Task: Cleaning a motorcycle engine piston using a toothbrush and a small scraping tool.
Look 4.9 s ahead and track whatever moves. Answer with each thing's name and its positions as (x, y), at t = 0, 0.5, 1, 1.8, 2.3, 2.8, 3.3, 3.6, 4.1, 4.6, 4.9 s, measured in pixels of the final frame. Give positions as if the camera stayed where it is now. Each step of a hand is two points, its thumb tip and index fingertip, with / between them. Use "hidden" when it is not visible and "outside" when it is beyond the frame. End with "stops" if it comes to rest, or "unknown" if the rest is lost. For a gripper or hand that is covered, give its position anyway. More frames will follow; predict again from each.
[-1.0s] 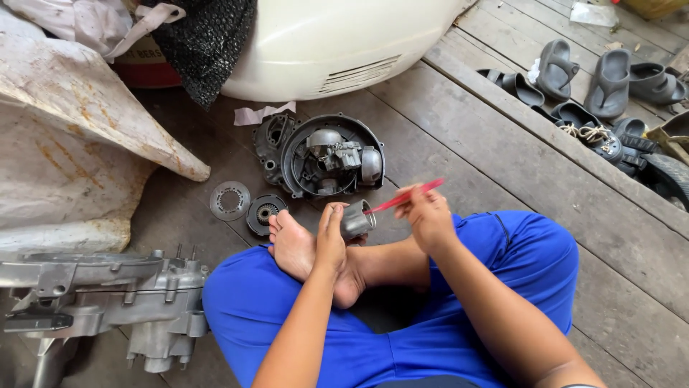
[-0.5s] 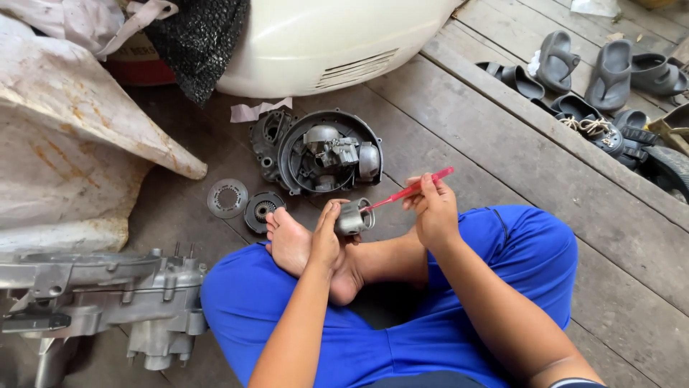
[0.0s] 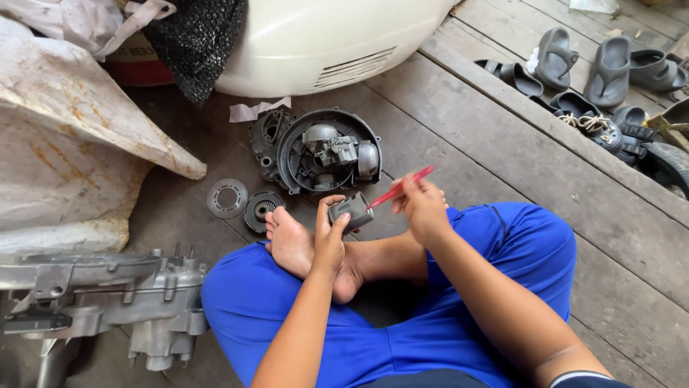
red toothbrush: (397, 190) (399, 190) (410, 178) (401, 185) (402, 185) (410, 175) (412, 174) (400, 182) (400, 186) (410, 180) (408, 177)
right hand: (416, 173)/(400, 180) (416, 172)/(400, 180) (421, 165)/(405, 174) (423, 162)/(407, 172) (417, 165)/(400, 176) (425, 160)/(408, 171) (426, 158)/(409, 168) (421, 162)/(403, 174) (420, 166)/(398, 178) (427, 164)/(405, 177) (428, 159)/(408, 171)

